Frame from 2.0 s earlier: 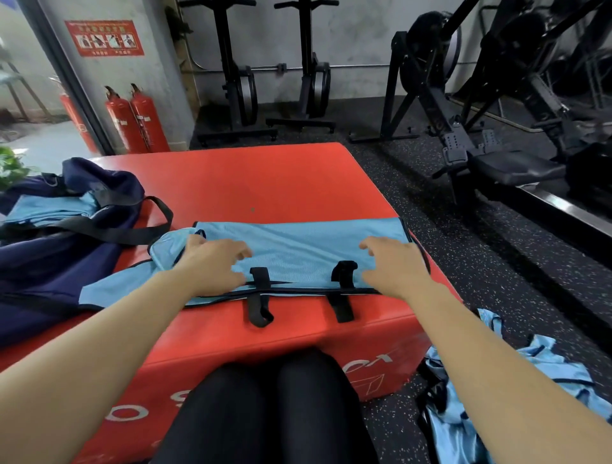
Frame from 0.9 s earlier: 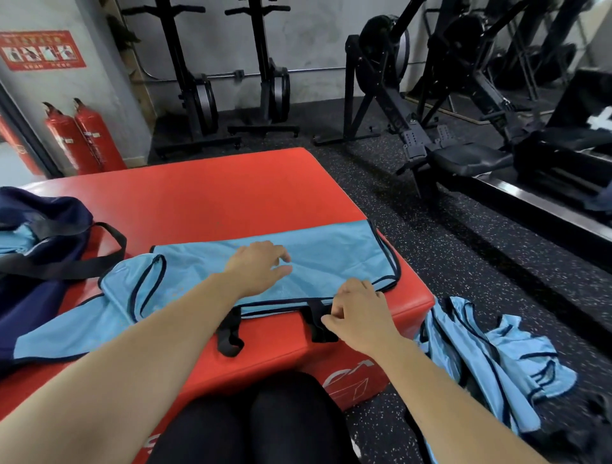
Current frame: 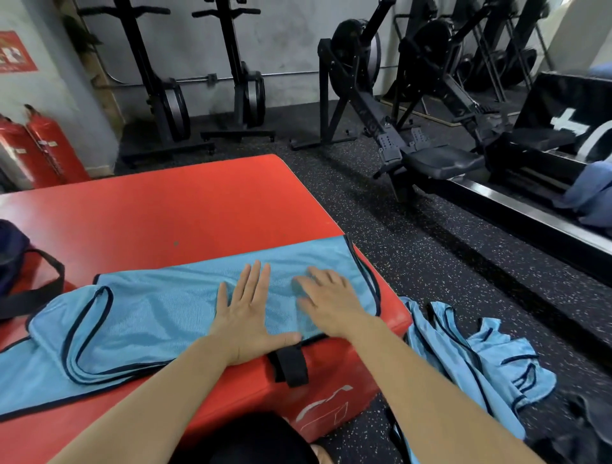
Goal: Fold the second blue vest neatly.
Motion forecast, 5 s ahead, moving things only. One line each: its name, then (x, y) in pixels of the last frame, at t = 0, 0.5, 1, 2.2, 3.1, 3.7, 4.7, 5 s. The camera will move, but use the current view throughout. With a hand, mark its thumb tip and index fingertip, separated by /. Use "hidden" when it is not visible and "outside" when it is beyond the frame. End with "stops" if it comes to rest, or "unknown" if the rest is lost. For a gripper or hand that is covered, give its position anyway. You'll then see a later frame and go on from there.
light blue vest with black trim: (201, 308) (201, 314) (218, 310) (210, 313) (210, 310) (209, 307) (205, 309) (194, 313)
left hand: (303, 339)/(263, 262) (302, 338)/(287, 277) (253, 326)/(211, 269) (42, 335)/(19, 317) (103, 271)/(112, 274) (171, 331)/(163, 285) outside (1, 399)/(7, 388)
right hand: (299, 296)/(297, 276) (326, 250)/(333, 231) (293, 264)/(297, 237) (211, 308)/(226, 270) (175, 284)/(202, 251) (244, 282)/(273, 250) (97, 359)/(118, 309) (40, 401)/(67, 349)

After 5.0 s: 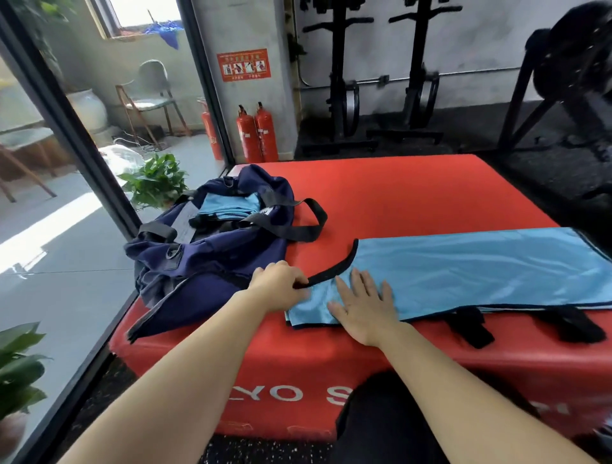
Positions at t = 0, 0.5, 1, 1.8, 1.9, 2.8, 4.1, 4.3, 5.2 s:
light blue vest with black trim: (445, 276) (434, 272) (439, 272) (452, 275) (453, 275) (450, 286) (486, 285) (507, 278) (513, 289)
left hand: (309, 290)/(306, 285) (303, 289)/(294, 277) (288, 273)/(274, 276) (287, 286)/(291, 272) (290, 291)/(300, 282) (312, 251)/(317, 229) (408, 240)/(397, 233) (416, 238)/(405, 230) (501, 317)/(465, 268)
right hand: (331, 300)/(338, 273) (312, 301)/(327, 270) (307, 305)/(325, 270) (372, 289)/(392, 259) (389, 285)/(409, 255) (383, 281)/(387, 286) (546, 254)/(570, 266) outside outside

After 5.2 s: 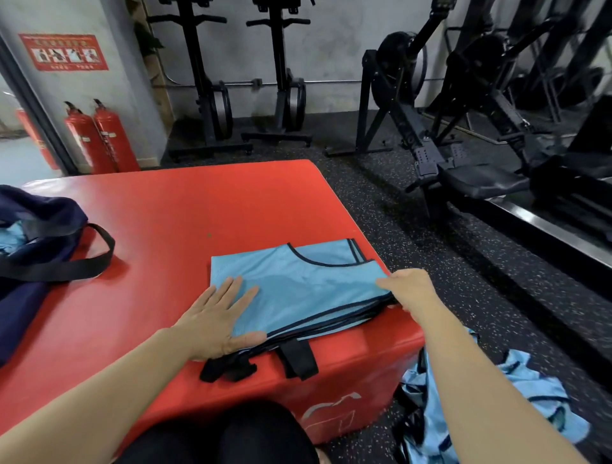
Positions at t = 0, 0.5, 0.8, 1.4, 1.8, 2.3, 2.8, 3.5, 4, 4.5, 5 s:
light blue vest with black trim: (296, 298) (297, 299) (297, 300) (295, 299) (289, 303) (299, 305) (317, 301) (263, 296) (256, 292) (260, 296) (254, 294)
left hand: (264, 338)/(258, 284) (280, 315)/(262, 259) (310, 295)/(291, 249) (275, 288)/(267, 253) (268, 320)/(256, 273) (322, 271)/(327, 242) (342, 251)/(343, 249) (263, 243)/(272, 239) (249, 248)/(256, 247) (232, 263)/(242, 260) (230, 264)/(240, 265)
right hand: (378, 285)/(389, 287) (374, 266)/(392, 264) (323, 294)/(334, 261) (364, 283)/(388, 262) (371, 299)/(386, 293) (379, 295)/(385, 285) (378, 298)/(387, 292) (299, 282)/(299, 281) (259, 336)/(258, 314) (230, 331)/(232, 312) (189, 332)/(215, 340)

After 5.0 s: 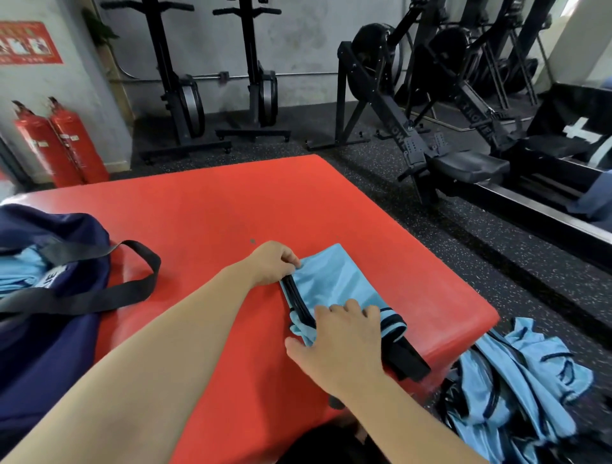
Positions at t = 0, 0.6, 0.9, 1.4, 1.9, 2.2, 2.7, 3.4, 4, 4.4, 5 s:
light blue vest with black trim: (335, 297) (349, 314) (355, 315) (346, 307) (333, 296) (335, 294) (335, 286) (370, 318) (356, 325) (356, 327) (363, 337)
left hand: (292, 268)/(300, 269) (350, 338)/(325, 287) (340, 295)/(312, 267) (296, 274)/(287, 270) (294, 264)/(282, 258) (304, 252)/(292, 256) (315, 248)/(303, 253) (348, 327)/(349, 321) (338, 324)/(314, 292) (300, 312)/(282, 286) (316, 337)/(314, 343)
right hand: (290, 345)/(321, 349) (366, 348)/(350, 305) (364, 308)/(355, 291) (331, 258)/(337, 253) (332, 258)/(326, 244) (329, 251)/(330, 230) (353, 302)/(336, 290) (365, 285)/(368, 276) (352, 321)/(340, 291) (367, 295)/(353, 284) (375, 309)/(383, 309)

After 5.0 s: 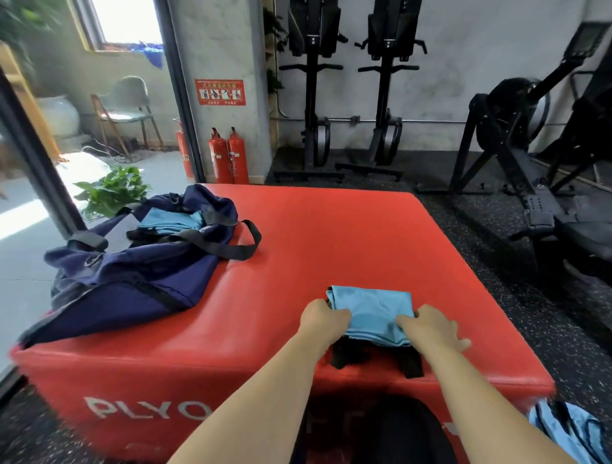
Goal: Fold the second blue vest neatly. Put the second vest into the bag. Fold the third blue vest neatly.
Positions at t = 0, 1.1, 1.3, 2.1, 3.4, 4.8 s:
light blue vest with black trim: (371, 318) (132, 186) (148, 196) (159, 205) (135, 203) hidden
left hand: (342, 318)/(339, 319) (119, 199)/(119, 200) (135, 206)/(134, 207) (143, 204)/(150, 203) (187, 214)/(191, 196) outside
right hand: (404, 319)/(412, 324) (180, 192)/(179, 193) (190, 199)/(188, 200) (185, 204)/(190, 205) (231, 227)/(243, 212) outside

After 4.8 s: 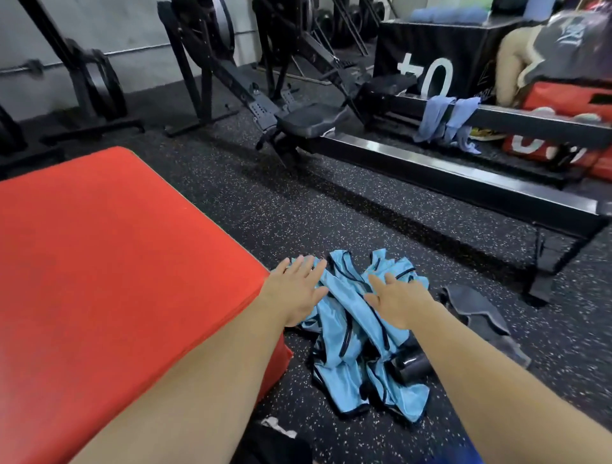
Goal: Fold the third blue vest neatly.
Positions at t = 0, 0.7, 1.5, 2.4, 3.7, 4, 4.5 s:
light blue vest with black trim: (359, 306) (359, 306) (356, 305) (360, 308) (281, 347) (262, 329) (273, 336)
left hand: (325, 284)/(324, 255) (323, 304)/(322, 284) (311, 311)/(309, 295) (317, 296)/(318, 274) (291, 204)/(254, 219) (223, 190)/(165, 190) (272, 258)/(249, 248)
right hand: (368, 291)/(372, 274) (347, 318)/(349, 297) (350, 313)/(355, 310) (351, 277)/(351, 282) (294, 236)/(277, 227) (286, 262)/(285, 265) (252, 256)/(263, 268)

